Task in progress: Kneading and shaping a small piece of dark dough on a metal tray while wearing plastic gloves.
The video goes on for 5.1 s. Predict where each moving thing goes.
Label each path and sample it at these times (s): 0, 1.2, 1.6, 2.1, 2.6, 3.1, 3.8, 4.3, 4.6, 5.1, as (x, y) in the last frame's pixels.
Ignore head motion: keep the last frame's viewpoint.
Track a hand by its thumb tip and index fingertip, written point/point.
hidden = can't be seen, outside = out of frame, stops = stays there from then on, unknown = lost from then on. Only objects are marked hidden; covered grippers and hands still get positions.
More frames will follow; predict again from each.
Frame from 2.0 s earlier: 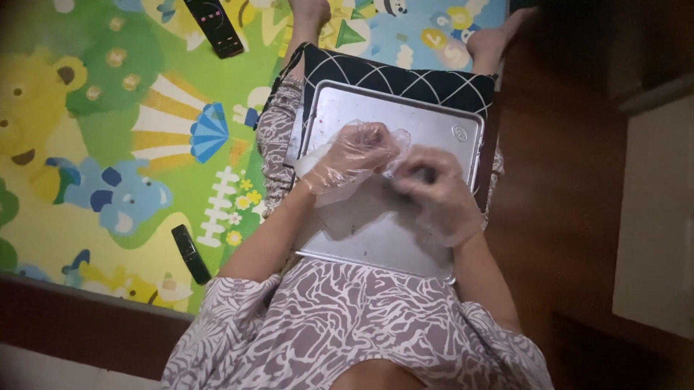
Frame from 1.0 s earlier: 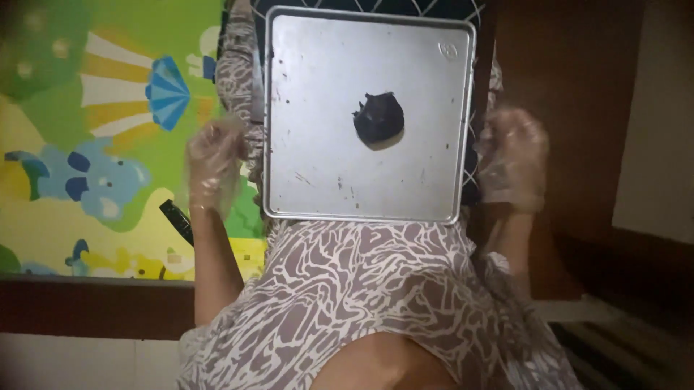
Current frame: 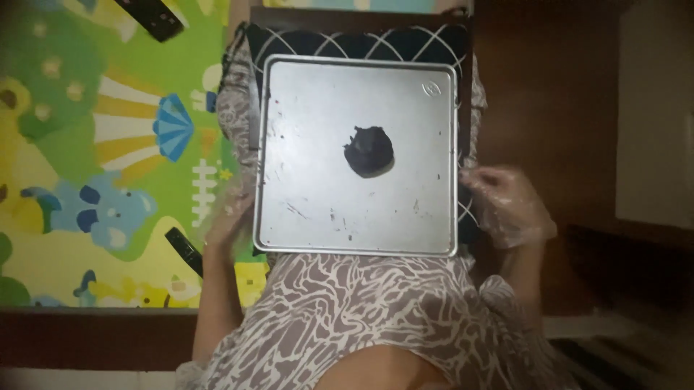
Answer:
dark dough ball: (369, 152) (369, 152) (363, 151) (367, 164) (363, 152) (376, 147) (381, 136) (370, 140) (355, 138) (357, 137)
left hand: (267, 193)/(273, 179) (306, 142)/(299, 124) (346, 154)/(337, 162) (338, 158)/(338, 157) (337, 154)/(335, 135) (395, 185)/(412, 129) (405, 159)/(403, 132) (391, 144)/(399, 101) (361, 92)/(377, 98) (359, 81)/(366, 79)
right hand: (457, 185)/(456, 178) (352, 178)/(354, 96) (338, 170)/(339, 139) (370, 173)/(354, 155) (359, 158)/(342, 123) (394, 107)/(384, 90) (391, 111)/(384, 92) (391, 110)/(387, 106) (336, 170)/(330, 122) (339, 159)/(344, 139)

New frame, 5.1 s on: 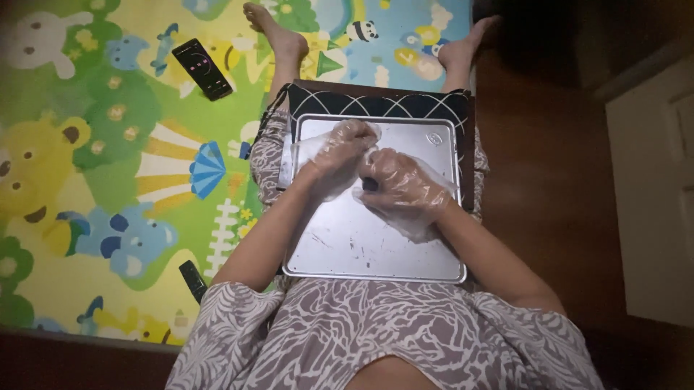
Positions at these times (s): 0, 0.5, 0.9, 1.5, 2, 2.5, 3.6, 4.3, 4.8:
dark dough ball: (374, 183) (364, 197) (367, 196) (364, 196) (374, 200) (376, 191) (370, 184) (371, 195) (384, 201)
right hand: (358, 200)/(364, 184) (361, 193)/(350, 191) (365, 193)/(354, 183) (348, 224)/(350, 198) (365, 213)/(362, 206) (379, 177)/(361, 171) (356, 207)/(348, 166) (362, 208)/(361, 195) (367, 217)/(367, 205)

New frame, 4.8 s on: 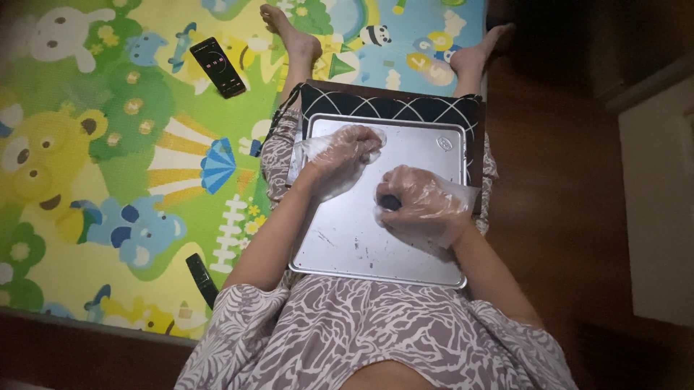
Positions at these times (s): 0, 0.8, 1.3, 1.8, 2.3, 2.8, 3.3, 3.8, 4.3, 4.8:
dark dough ball: (393, 202) (383, 196) (379, 197) (375, 199) (379, 204) (398, 204) (382, 196) (376, 200) (374, 191) (371, 199)
right hand: (376, 217)/(375, 205) (381, 186)/(377, 195) (377, 193)/(386, 196) (360, 232)/(359, 191) (367, 224)/(365, 201) (387, 215)/(377, 207) (392, 185)/(378, 178) (380, 196)/(378, 191) (366, 212)/(364, 171) (360, 219)/(352, 187)

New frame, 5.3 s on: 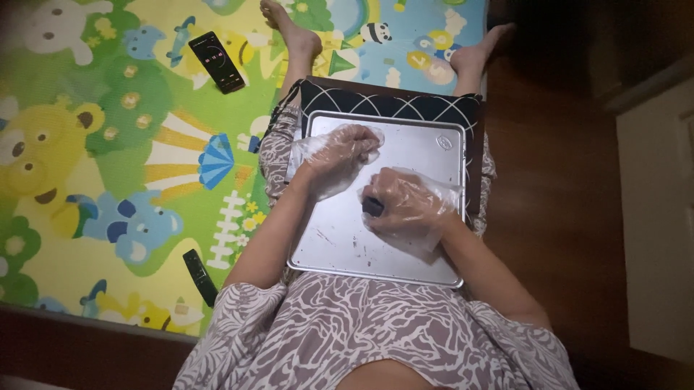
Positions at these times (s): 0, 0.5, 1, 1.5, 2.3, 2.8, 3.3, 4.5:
dark dough ball: (375, 205) (394, 190) (381, 197) (375, 199) (388, 195) (390, 195) (393, 195) (387, 239)
left hand: (377, 143)/(387, 140) (377, 143)/(386, 140) (380, 140)/(388, 138) (382, 145)/(390, 142) (397, 215)/(411, 163) (439, 172)/(446, 177) (404, 216)/(413, 185) (375, 261)/(393, 239)
right hand: (367, 220)/(362, 195) (385, 206)/(370, 180) (392, 205)/(380, 192) (381, 208)/(379, 205) (593, 68)/outside (531, 75)/(506, 3) (384, 103)/(389, 72) (383, 126)/(377, 104)

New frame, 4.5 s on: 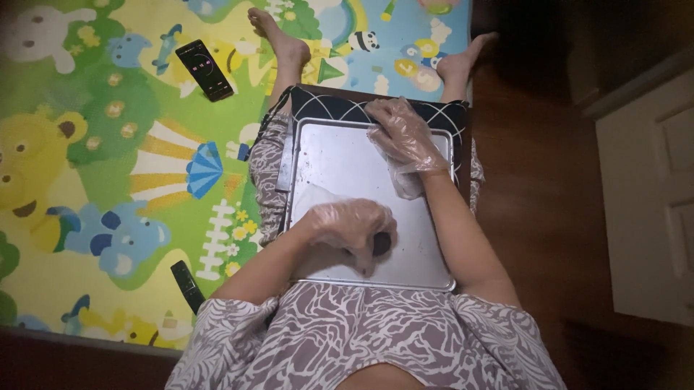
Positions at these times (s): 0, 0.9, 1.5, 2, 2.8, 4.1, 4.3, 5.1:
dark dough ball: (380, 243) (380, 217) (378, 214) (376, 209) (373, 201) hidden hidden (362, 207)
left hand: (368, 265)/(385, 242) (390, 231)/(410, 214) (398, 233)/(404, 213) (400, 218)/(390, 216) (386, 182)/(379, 167) (320, 173)/(308, 102) (359, 159)/(343, 134) (358, 198)/(331, 141)
right hand: (372, 131)/(367, 110) (371, 135)/(365, 114) (368, 135)/(361, 113) (367, 135)/(360, 114) (367, 133)/(363, 108) (343, 193)/(330, 194) (332, 198)/(319, 187) (362, 215)/(361, 200)

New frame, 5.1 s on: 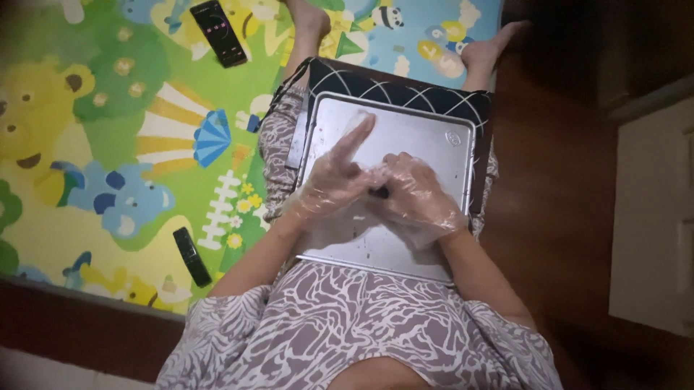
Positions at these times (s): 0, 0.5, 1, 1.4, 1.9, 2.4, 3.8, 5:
left hand: (383, 179)/(365, 116) (345, 169)/(365, 136) (357, 144)/(358, 124) (348, 139)/(351, 125) (361, 146)/(364, 133) (359, 149)/(364, 137) (357, 144)/(357, 137) (352, 141)/(355, 136)
right hand: (380, 197)/(380, 181) (373, 204)/(366, 189) (371, 187)/(364, 169) (353, 216)/(349, 182) (378, 186)/(371, 165) (388, 174)/(378, 138) (374, 203)/(376, 189) (400, 171)/(391, 170)

